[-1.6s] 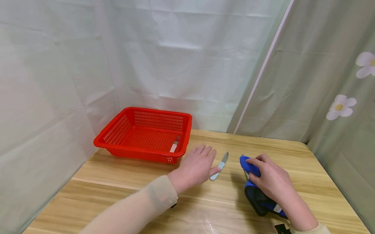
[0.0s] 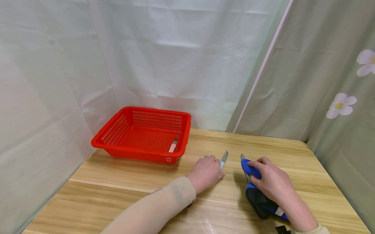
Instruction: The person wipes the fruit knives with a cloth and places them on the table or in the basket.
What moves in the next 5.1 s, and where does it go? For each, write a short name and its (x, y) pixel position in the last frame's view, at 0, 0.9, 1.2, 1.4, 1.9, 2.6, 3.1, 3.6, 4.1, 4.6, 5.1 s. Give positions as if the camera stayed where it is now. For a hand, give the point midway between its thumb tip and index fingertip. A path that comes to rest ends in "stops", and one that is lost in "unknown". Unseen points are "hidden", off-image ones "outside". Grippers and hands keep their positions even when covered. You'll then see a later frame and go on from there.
blue and black cloth: (257, 190) (258, 191) (258, 191) (258, 191) (258, 189) (249, 183) (242, 181) (236, 178) (227, 179) (225, 183) (225, 183)
light blue fruit knife: (221, 166) (221, 166) (220, 166) (220, 166) (219, 161) (206, 159) (202, 161) stops
left hand: (214, 173) (209, 169) (209, 170) (209, 170) (206, 166) (193, 164) (190, 167) stops
right hand: (243, 171) (244, 172) (244, 172) (244, 171) (243, 170) (235, 166) (228, 163) (222, 160) (212, 163) (210, 167) (209, 168)

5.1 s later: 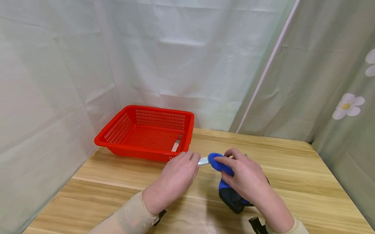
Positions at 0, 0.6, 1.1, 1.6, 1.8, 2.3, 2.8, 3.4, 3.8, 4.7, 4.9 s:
blue and black cloth: (229, 184) (233, 181) (238, 178) (242, 177) (243, 177) (234, 179) (227, 184) (229, 184) (232, 182) (240, 179) (241, 178)
right hand: (212, 168) (219, 164) (224, 160) (227, 158) (229, 157) (220, 161) (211, 167) (213, 167) (217, 164) (226, 160) (227, 159)

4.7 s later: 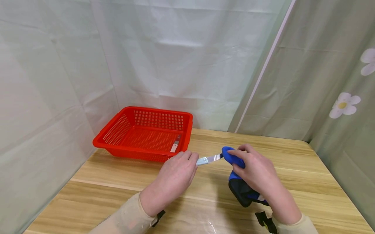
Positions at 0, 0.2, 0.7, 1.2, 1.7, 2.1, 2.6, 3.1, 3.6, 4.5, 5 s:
blue and black cloth: (239, 178) (240, 177) (242, 177) (241, 175) (238, 177) (236, 178) (233, 179) (228, 184) (226, 186) (229, 183) (234, 181)
right hand: (225, 160) (226, 159) (228, 158) (227, 157) (224, 158) (222, 159) (220, 161) (212, 167) (210, 169) (214, 165) (220, 163)

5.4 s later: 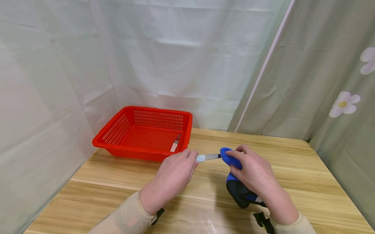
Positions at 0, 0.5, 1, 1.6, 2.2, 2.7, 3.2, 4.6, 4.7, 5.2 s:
blue and black cloth: (237, 179) (237, 177) (225, 184) (227, 184) (231, 181) (236, 178) (241, 178) (233, 176) (232, 176) (229, 178)
light blue fruit knife: (201, 158) (200, 158) (201, 160) (202, 160) (201, 159) (201, 159) (200, 157) (182, 143) (179, 141) (168, 132)
left hand: (189, 165) (189, 165) (191, 166) (192, 166) (191, 165) (190, 165) (189, 164) (170, 150) (167, 148) (158, 138)
right hand: (223, 160) (223, 158) (209, 167) (211, 167) (216, 163) (222, 160) (226, 159) (219, 159) (218, 159) (214, 160)

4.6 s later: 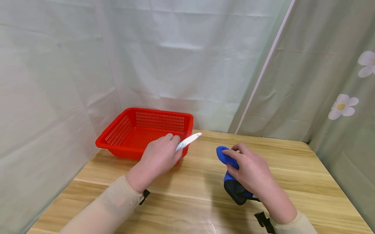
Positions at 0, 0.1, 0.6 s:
light blue fruit knife: (183, 144) (180, 142) (169, 133)
left hand: (171, 151) (169, 148) (159, 139)

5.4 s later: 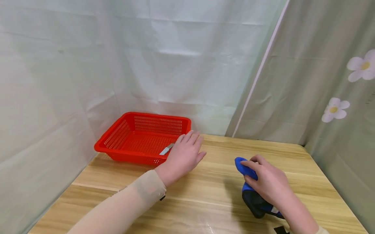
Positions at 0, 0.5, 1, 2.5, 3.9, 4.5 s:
blue and black cloth: (253, 189) (270, 196) (278, 200) (283, 203) stops
gray-green fruit knife: (241, 159) (241, 159) (241, 159) (251, 180) (247, 181) (246, 183)
left hand: (197, 146) (216, 164) (233, 177) (244, 197) (232, 190) (228, 183)
right hand: (237, 172) (253, 177) (263, 179) (267, 181) stops

